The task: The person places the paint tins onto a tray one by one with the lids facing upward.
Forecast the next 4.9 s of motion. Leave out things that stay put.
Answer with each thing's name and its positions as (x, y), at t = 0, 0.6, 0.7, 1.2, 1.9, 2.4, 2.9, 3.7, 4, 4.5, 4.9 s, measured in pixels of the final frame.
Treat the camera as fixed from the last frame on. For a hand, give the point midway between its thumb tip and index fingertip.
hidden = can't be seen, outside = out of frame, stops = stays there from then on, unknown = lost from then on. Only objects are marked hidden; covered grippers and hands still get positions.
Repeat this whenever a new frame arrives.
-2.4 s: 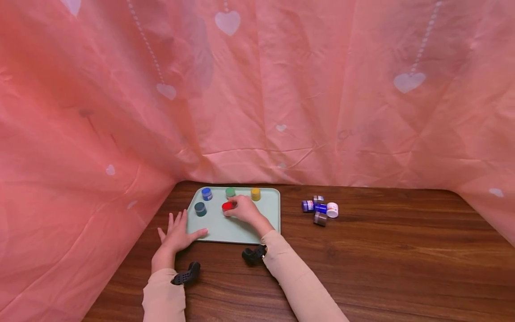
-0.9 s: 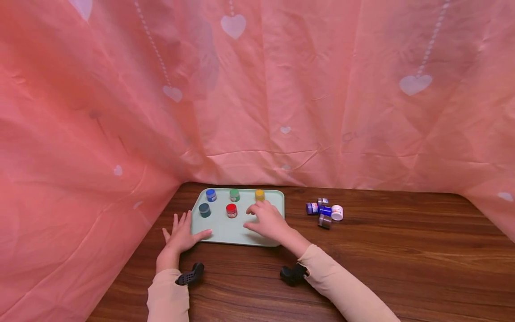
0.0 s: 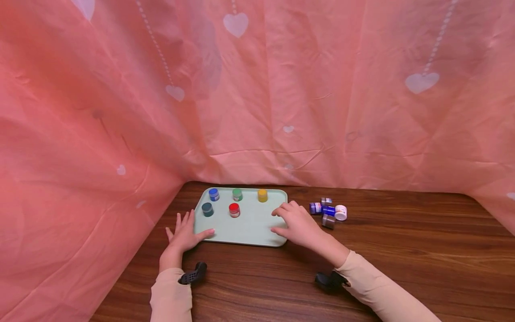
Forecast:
brown paint tin: (328, 222) (328, 222) (328, 222) (328, 222) (328, 222) (328, 221) (329, 223) (324, 219) (316, 219) (303, 215) (291, 211)
right hand: (277, 223) (298, 221) (301, 221) (317, 217) (328, 218) (329, 222) (331, 226) (325, 224) (318, 222) (303, 217) (294, 212)

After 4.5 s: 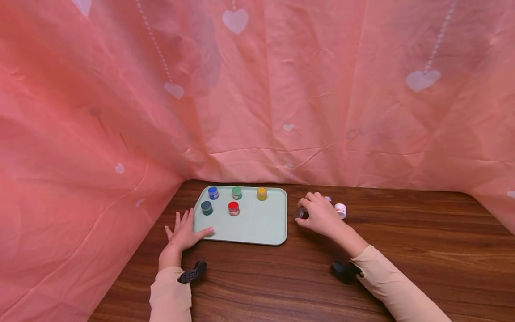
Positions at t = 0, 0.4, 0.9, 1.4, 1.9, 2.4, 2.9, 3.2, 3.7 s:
brown paint tin: (303, 214) (291, 210) (279, 206) (267, 203) (261, 204) (262, 209) stops
right hand: (303, 215) (294, 211) (283, 208) (272, 205) (265, 207) stops

